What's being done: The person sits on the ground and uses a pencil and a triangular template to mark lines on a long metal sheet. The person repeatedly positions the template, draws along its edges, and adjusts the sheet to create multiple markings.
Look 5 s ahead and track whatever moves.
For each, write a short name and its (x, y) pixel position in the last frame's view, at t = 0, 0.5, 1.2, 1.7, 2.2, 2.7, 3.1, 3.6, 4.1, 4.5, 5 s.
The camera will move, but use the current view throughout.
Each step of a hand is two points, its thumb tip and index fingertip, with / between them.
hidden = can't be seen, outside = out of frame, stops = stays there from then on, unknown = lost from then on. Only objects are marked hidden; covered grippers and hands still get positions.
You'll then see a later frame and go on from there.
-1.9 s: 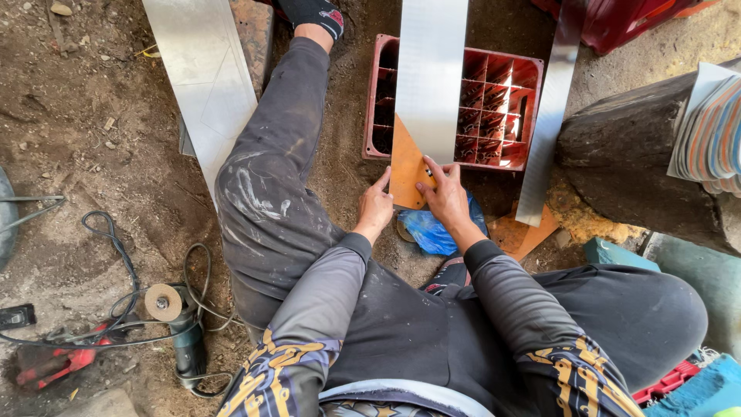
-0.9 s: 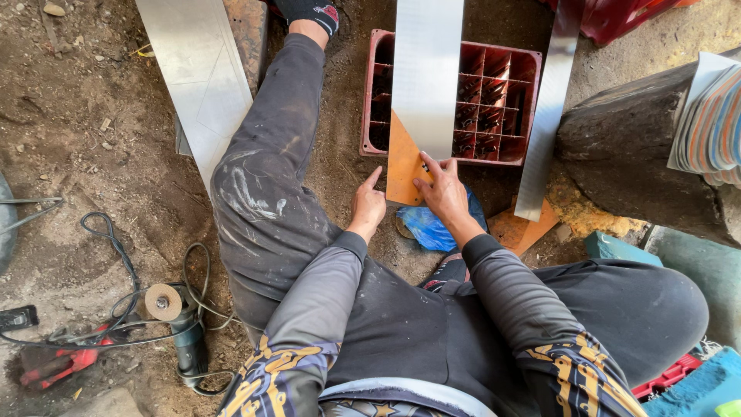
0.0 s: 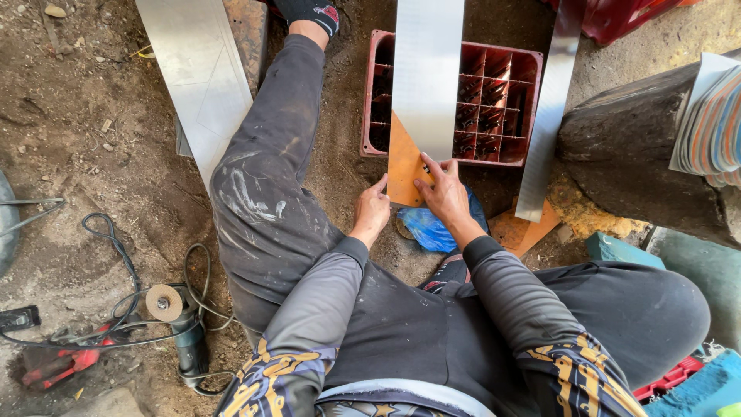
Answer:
orange pointed template: (403, 162) (402, 163) (410, 166) (415, 174) stops
yellow pencil: (425, 169) (424, 170) (424, 170) (447, 141) (417, 122) (428, 147) (464, 215) (453, 214) (428, 231) (429, 235) (414, 230)
left hand: (384, 197)/(385, 176) (393, 191)/(376, 158) (405, 199)/(397, 138) (402, 197)/(395, 141) (401, 172)/(395, 144) (399, 169)/(394, 144) (399, 197)/(394, 144) (401, 198)/(396, 141) (398, 195)/(394, 145) (398, 186)/(393, 146) (398, 188)/(394, 144)
right hand: (417, 182)/(425, 153) (417, 182)/(424, 153) (416, 184)/(424, 154) (470, 113)/(455, 108) (416, 121)/(416, 120) (430, 149)/(432, 146) (463, 218)/(467, 214) (448, 217)/(454, 212) (425, 237)/(430, 232) (424, 240)/(429, 235) (408, 233)/(413, 229)

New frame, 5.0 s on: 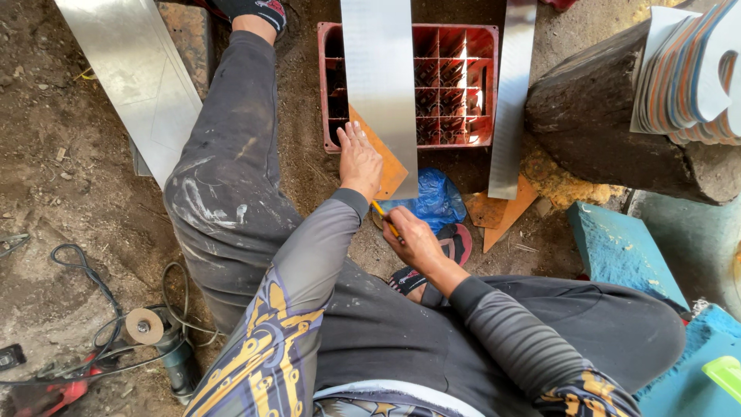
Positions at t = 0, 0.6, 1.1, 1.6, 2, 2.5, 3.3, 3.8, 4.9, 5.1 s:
orange pointed template: (387, 164) (376, 157) (353, 164) (404, 154) (397, 126) (379, 146) stops
yellow pencil: (387, 221) (434, 189) (409, 204) (439, 204) (436, 174) (408, 173) (403, 179) stops
left hand: (371, 180)/(362, 136) (377, 169)/(345, 138) (348, 177)/(331, 175) (376, 156)/(381, 148) (348, 161)/(331, 158) (343, 180)/(331, 181) (384, 192)/(364, 140) stops
right hand: (381, 225)/(386, 220) (425, 182)/(424, 189) (398, 204)/(399, 209) (437, 155)/(423, 172) (416, 156)/(413, 154) (397, 171)/(401, 174) (391, 176)/(397, 184) (391, 175)/(397, 184) (390, 176)/(396, 185) (391, 175)/(396, 176)

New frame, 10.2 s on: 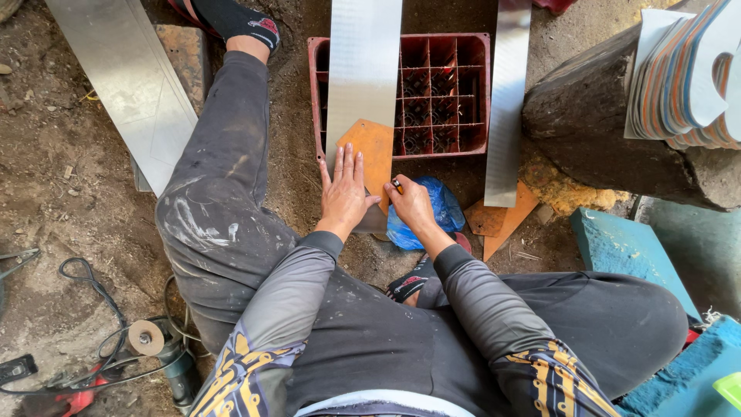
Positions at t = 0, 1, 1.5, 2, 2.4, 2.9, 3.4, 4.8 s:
yellow pencil: (397, 184) (412, 185) (389, 222) (384, 229) (382, 227) (409, 203) (346, 118) (388, 104)
right hand: (387, 184)/(394, 187) (402, 180)/(398, 182) (389, 227)/(393, 225) (381, 241)/(388, 236) (381, 243)/(388, 239) (395, 196)/(404, 196) (342, 111)/(349, 115) (393, 94)/(394, 98)

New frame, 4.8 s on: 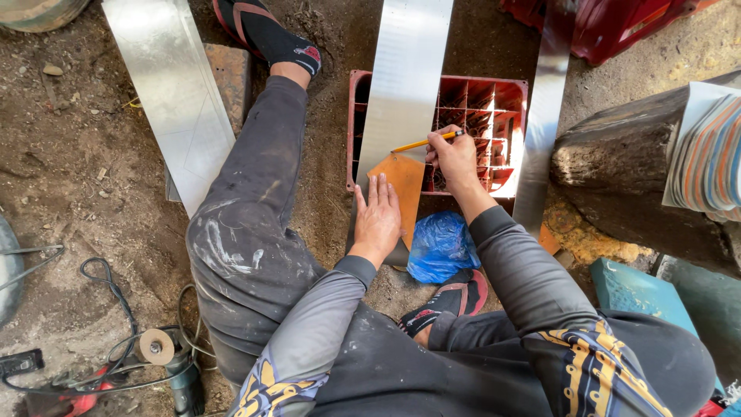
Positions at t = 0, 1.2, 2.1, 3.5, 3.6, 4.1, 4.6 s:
orange pointed template: (402, 186) (401, 189) (409, 214) (505, 233) (500, 243) (494, 240) (487, 237)
yellow pencil: (425, 142) (424, 146) (427, 236) (538, 237) (529, 244) (515, 244) (495, 243)
long wide metal sheet: (402, 118) (402, 118) (402, 118) (417, 160) (422, 164) (490, 206) (626, 308)
left hand: (402, 232)/(389, 184) (401, 233)/(388, 184) (403, 218)/(387, 186) (391, 195)/(392, 205) (398, 198)/(397, 207) (469, 212)/(482, 233) (611, 324)/(642, 349)
right hand: (431, 134)/(431, 137) (428, 139)/(428, 144) (414, 217)/(409, 223) (522, 235)/(515, 238) (515, 243)/(513, 243) (466, 261)/(468, 255) (493, 218)/(496, 216)

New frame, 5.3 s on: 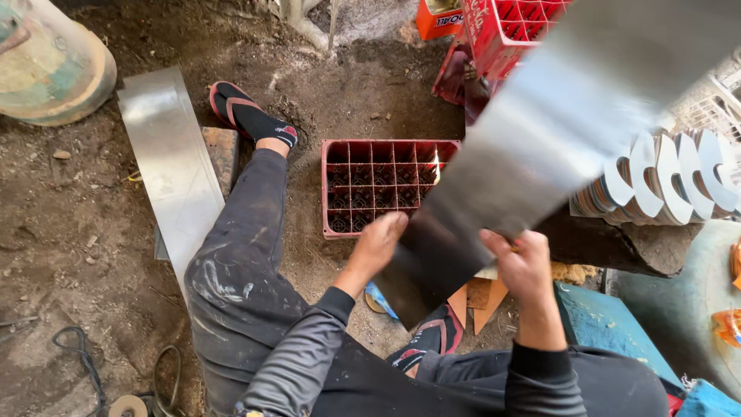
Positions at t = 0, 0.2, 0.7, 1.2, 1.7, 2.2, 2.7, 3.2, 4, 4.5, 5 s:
yellow pencil: (458, 224) (461, 217) (418, 244) (412, 255) (424, 275) (417, 251) (428, 251) (414, 254) (414, 268) (404, 256) (435, 264)
long wide metal sheet: (527, 145) (441, 151) (377, 161) (379, 162) (378, 163) (381, 164) (381, 163) (382, 162) (382, 159) (384, 156) (404, 144)
left hand: (406, 215)/(401, 209) (387, 225)/(390, 241) (352, 192)/(350, 207) (364, 207)/(346, 189) (396, 276)/(397, 237) (388, 332)/(407, 302) (410, 303)/(411, 261) (373, 244)/(358, 217) (400, 257)/(396, 228) (344, 236)/(321, 209) (296, 286)/(271, 247)
right hand: (484, 232)/(483, 229) (435, 215)/(436, 217) (407, 240)/(409, 248) (402, 254)/(405, 265) (412, 246)/(406, 262) (404, 252)/(407, 261) (420, 245)/(414, 254) (400, 253)/(402, 261) (402, 250)/(397, 262) (393, 260)/(399, 258) (430, 279)/(439, 281)

